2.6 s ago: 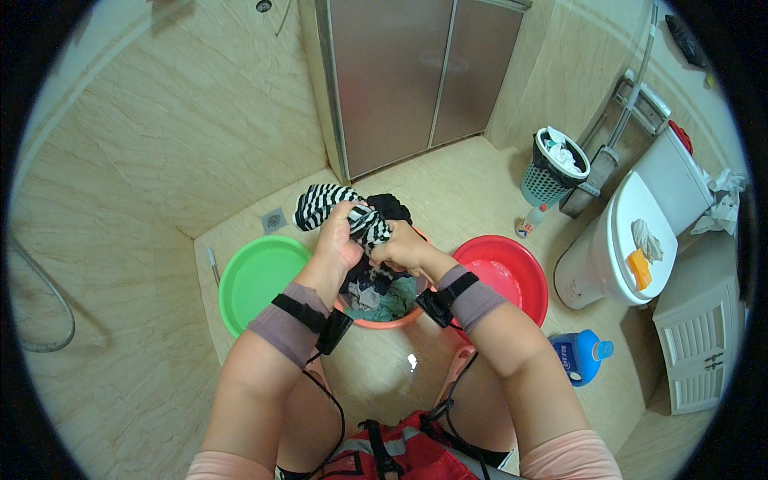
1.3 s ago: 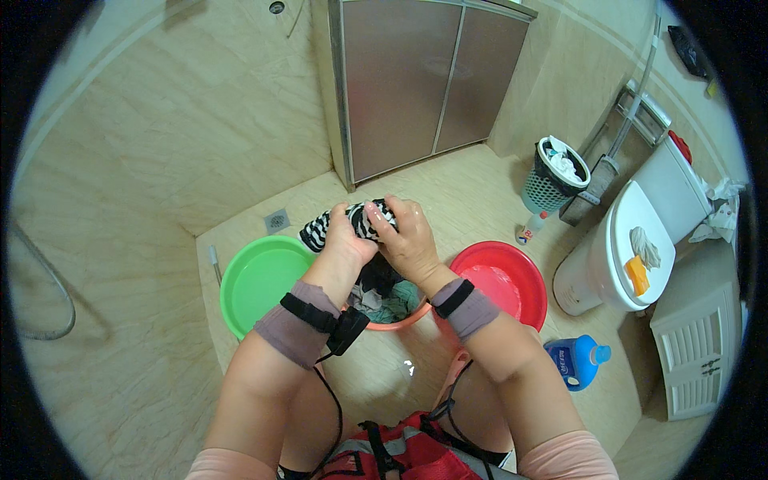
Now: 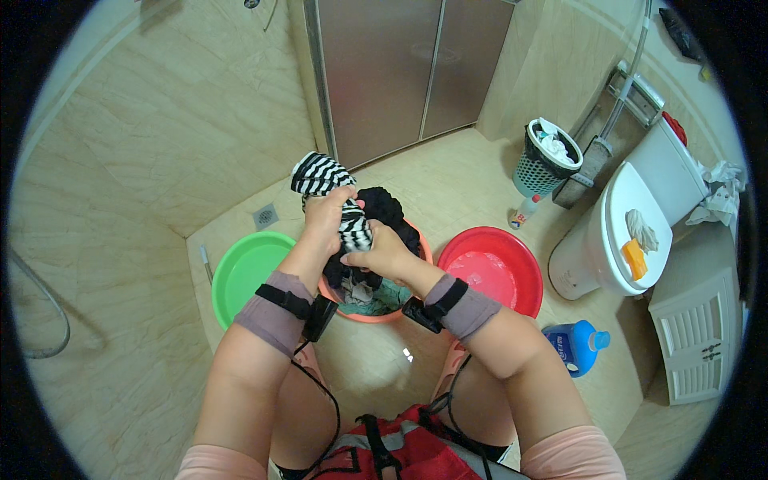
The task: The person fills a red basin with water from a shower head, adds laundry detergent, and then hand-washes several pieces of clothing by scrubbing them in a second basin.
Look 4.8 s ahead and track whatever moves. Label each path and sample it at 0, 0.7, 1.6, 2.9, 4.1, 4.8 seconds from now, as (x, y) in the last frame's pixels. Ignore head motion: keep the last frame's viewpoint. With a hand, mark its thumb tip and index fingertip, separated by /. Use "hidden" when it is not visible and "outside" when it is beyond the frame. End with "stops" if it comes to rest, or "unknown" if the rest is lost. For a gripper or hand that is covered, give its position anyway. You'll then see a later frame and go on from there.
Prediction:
black and white striped garment: (336, 200) (379, 242) (372, 242) (374, 249) (381, 258) (376, 250)
left hand: (351, 189)/(353, 192) (400, 236)/(405, 242) (393, 219)/(397, 226) (403, 263)/(389, 244) (393, 222)/(412, 232) (397, 267)/(384, 252)
right hand: (347, 256)/(353, 239) (382, 201)/(377, 190) (411, 179)/(408, 167) (374, 214)/(375, 205) (396, 192)/(381, 187) (383, 201)/(388, 203)

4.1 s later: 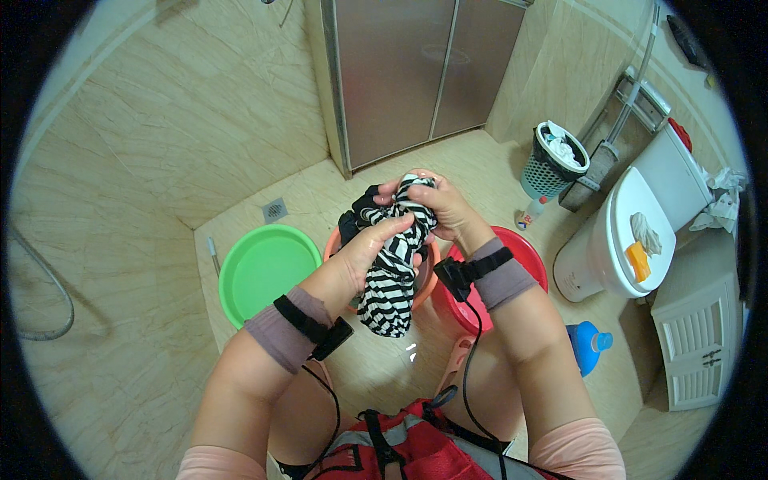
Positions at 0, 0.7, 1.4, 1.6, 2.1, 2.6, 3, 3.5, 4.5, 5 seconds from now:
black and white striped garment: (395, 252) (388, 244) (380, 213) (458, 205) (516, 284) (495, 272) (495, 285) (488, 292) (488, 279) (513, 269)
left hand: (408, 217)/(425, 227) (409, 262)/(395, 248) (368, 175)/(383, 187) (419, 197)/(421, 202) (397, 209)/(398, 212) (380, 215)/(384, 217) (377, 209)/(384, 212) (374, 211)/(380, 213) (367, 213)/(374, 214) (365, 212)/(373, 213)
right hand: (412, 188)/(396, 183) (397, 197)/(401, 199) (414, 224)/(395, 224) (479, 205)/(476, 190) (523, 273)/(525, 264) (517, 274)/(517, 265) (508, 269)/(510, 262) (496, 281)/(496, 272) (498, 282)/(498, 273) (528, 269)/(531, 261)

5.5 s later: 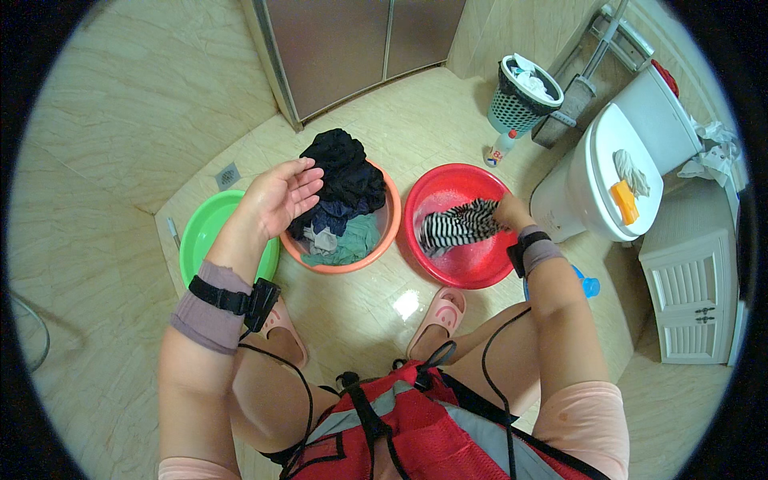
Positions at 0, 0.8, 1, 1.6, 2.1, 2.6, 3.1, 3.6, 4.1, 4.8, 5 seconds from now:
navy blue underwear: (329, 216) (329, 216) (329, 216) (329, 216) (329, 216) (329, 216) (329, 216) (329, 216) (343, 197) (475, 268) (462, 279)
left hand: (303, 161)/(313, 161) (300, 160)/(310, 161) (299, 162)/(309, 163) (305, 160)/(311, 163) (264, 158)/(269, 163) (330, 206)/(310, 178) (345, 209)/(353, 191) (305, 171)/(301, 153) (302, 201)/(302, 196) (313, 148)/(323, 134) (315, 150)/(325, 138)
right hand: (495, 212)/(500, 204) (493, 198)/(511, 189) (489, 199)/(502, 189) (430, 172)/(438, 158) (407, 160)/(417, 145) (407, 170)/(417, 156) (420, 181)/(428, 164) (420, 181)/(429, 168) (422, 188)/(432, 177) (359, 211)/(367, 157) (370, 206)/(378, 157)

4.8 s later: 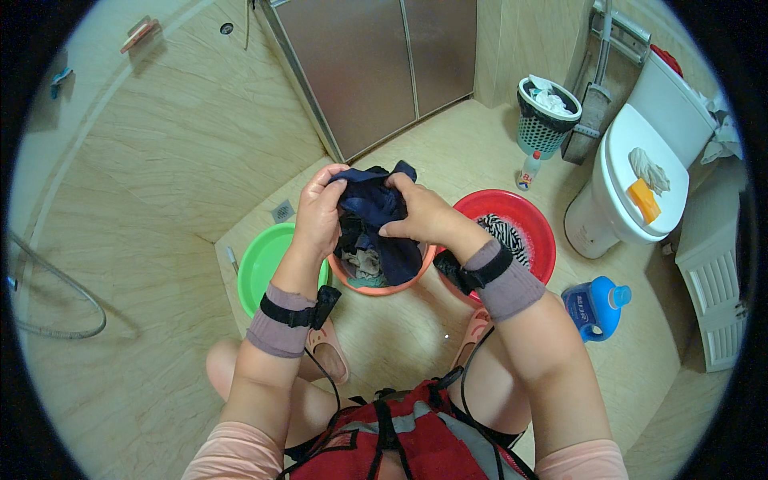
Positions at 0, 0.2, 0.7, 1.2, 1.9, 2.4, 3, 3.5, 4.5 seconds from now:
navy blue underwear: (377, 216) (372, 222) (368, 227) (351, 230) (335, 216) (345, 213) (349, 226) (344, 227) (366, 230)
left hand: (342, 180)/(349, 170) (343, 182)/(350, 173) (317, 177)/(324, 172) (315, 201)/(323, 198) (298, 162)/(323, 151) (271, 174)/(287, 173) (277, 175)/(291, 168) (276, 175)/(288, 163) (367, 177)/(374, 164)
right hand: (384, 231)/(390, 187) (394, 226)/(400, 186) (406, 196)/(408, 196) (400, 187)/(406, 186) (395, 210)/(400, 188) (425, 154)/(416, 156) (426, 177)/(409, 154) (436, 150)/(429, 130) (391, 188)/(410, 138)

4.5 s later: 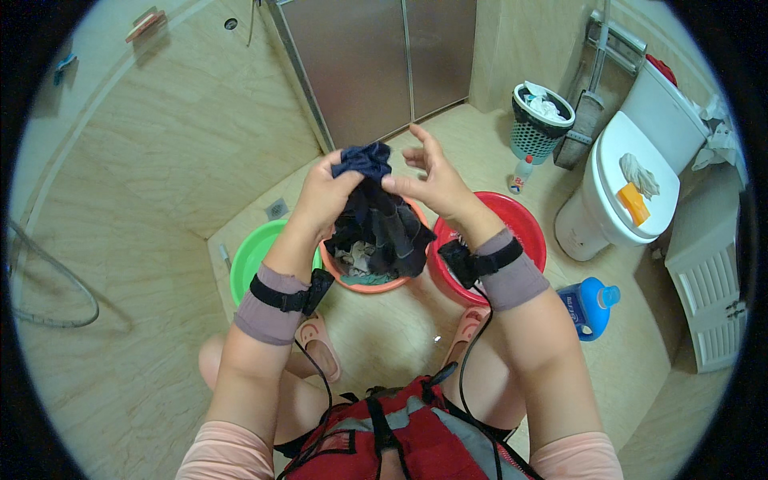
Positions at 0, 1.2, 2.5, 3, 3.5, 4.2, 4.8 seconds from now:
navy blue underwear: (377, 210) (422, 189) (461, 213) (465, 209) (453, 213) (391, 281) (404, 289)
orange plastic basin: (373, 241) (366, 245) (375, 259) stops
black garment: (368, 174) (368, 174) (368, 174) (392, 214) (382, 228) stops
teal green garment: (370, 277) (370, 277) (347, 284) (357, 291) stops
left hand: (364, 174)/(371, 161) (405, 280)/(400, 271) (401, 283)/(394, 287) (381, 235)/(386, 238) (361, 245)/(369, 247) (390, 273)/(402, 269) (395, 289)/(397, 292)
right hand: (387, 184)/(406, 138) (427, 165)/(437, 151) (475, 184)/(482, 170) (470, 183)/(473, 170) (459, 188)/(465, 172) (417, 271)/(402, 259) (419, 301)/(419, 294)

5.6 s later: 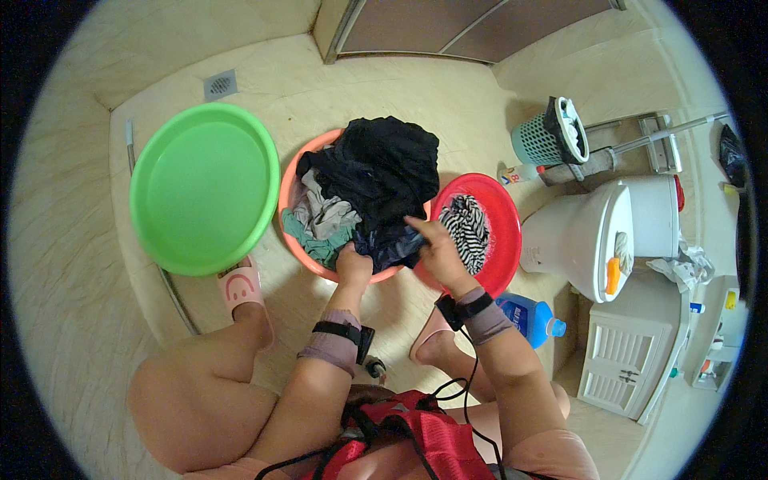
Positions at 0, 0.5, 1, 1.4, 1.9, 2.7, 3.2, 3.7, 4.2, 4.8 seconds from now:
navy blue underwear: (388, 246) (385, 243) (382, 252) (368, 266) (380, 249) (375, 264) (378, 249) (370, 254) (388, 250) (372, 255)
left hand: (363, 256)/(359, 244) (360, 233)/(367, 243) (362, 229)/(378, 236) (371, 242)/(386, 240) (355, 235)/(364, 239) (377, 242)/(394, 241) (366, 242)/(374, 245) (357, 236)/(374, 238) (367, 242)/(379, 240) (354, 239)/(362, 242)
right hand: (421, 249)/(405, 225) (367, 270)/(368, 263) (391, 256)/(382, 244) (375, 271)/(371, 257) (375, 265)/(370, 254) (372, 277)/(374, 269) (375, 273)/(369, 255) (368, 268)/(367, 253) (401, 243)/(403, 235) (379, 257)/(379, 252)

